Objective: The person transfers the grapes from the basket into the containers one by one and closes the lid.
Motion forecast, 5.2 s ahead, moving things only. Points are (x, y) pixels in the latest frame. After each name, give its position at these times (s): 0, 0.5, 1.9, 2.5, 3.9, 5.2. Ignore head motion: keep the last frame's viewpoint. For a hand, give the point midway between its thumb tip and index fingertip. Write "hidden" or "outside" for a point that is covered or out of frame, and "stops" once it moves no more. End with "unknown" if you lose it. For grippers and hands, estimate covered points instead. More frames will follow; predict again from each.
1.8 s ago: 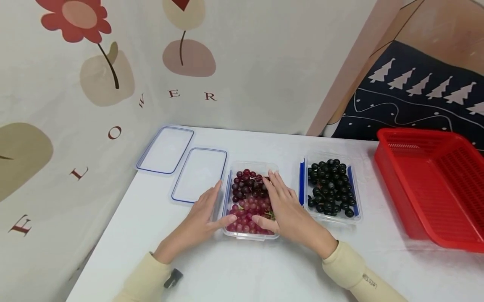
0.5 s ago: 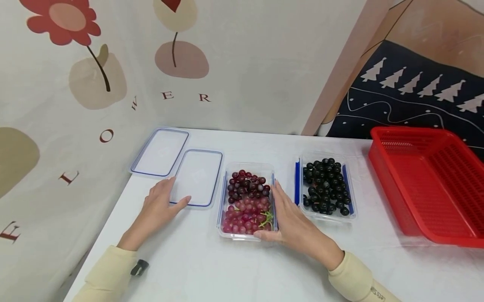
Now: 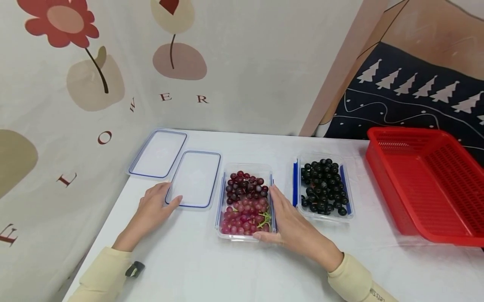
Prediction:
clear plastic lid with blue rim: (194, 180) (195, 181) (190, 177) (206, 173) (241, 178) (249, 169)
left hand: (168, 192) (161, 193) (156, 188) (171, 184) (205, 187) (208, 179)

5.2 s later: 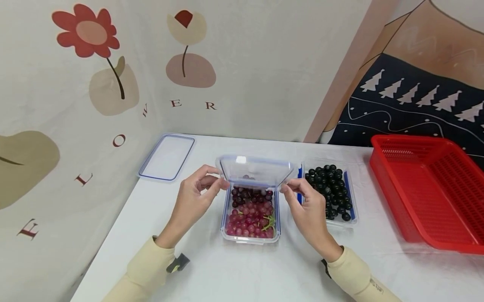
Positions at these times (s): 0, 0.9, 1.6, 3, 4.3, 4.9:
clear plastic lid with blue rim: (255, 171) (252, 195) (253, 201) stops
left hand: (216, 180) (223, 191) (220, 197) (195, 174) (151, 156) (146, 157)
right hand: (276, 187) (266, 198) (272, 199) (264, 203) stops

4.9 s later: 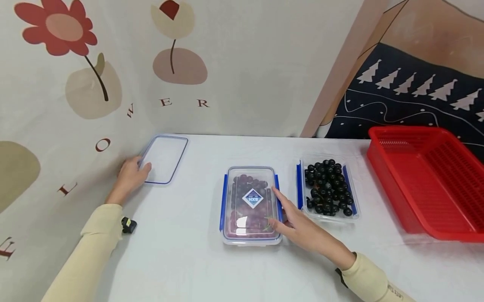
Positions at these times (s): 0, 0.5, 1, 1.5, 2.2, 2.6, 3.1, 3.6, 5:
clear plastic lid with blue rim: (164, 159) (163, 161) (165, 166) (167, 167) (177, 163) (186, 162) (193, 163) (202, 164) (231, 174)
left hand: (136, 161) (129, 167) (135, 166) (136, 165) (146, 161) (154, 159) (161, 160) (170, 161) (200, 168)
right hand: (265, 204) (265, 204) (265, 204) (265, 205) (265, 204) (265, 204) (265, 200) (267, 194) (263, 181)

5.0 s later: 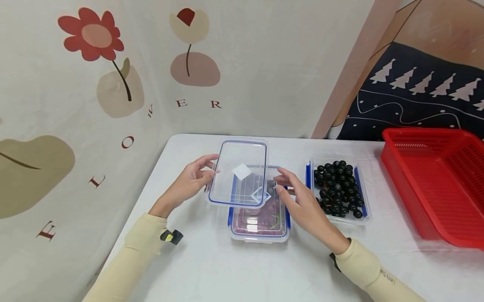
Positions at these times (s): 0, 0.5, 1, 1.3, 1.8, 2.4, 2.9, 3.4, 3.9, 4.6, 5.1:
clear plastic lid with blue rim: (240, 172) (247, 175) (254, 177) (263, 178) (276, 180) (290, 182) (305, 183) (318, 184) (331, 182) (355, 165) (369, 166)
left hand: (210, 166) (217, 168) (223, 170) (232, 172) (245, 174) (257, 177) (269, 177) (282, 176) (293, 181) (314, 172) (318, 162)
right hand: (271, 179) (268, 175) (273, 175) (282, 175) (298, 176) (312, 177) (326, 177) (340, 180) (355, 178) (381, 175) (385, 176)

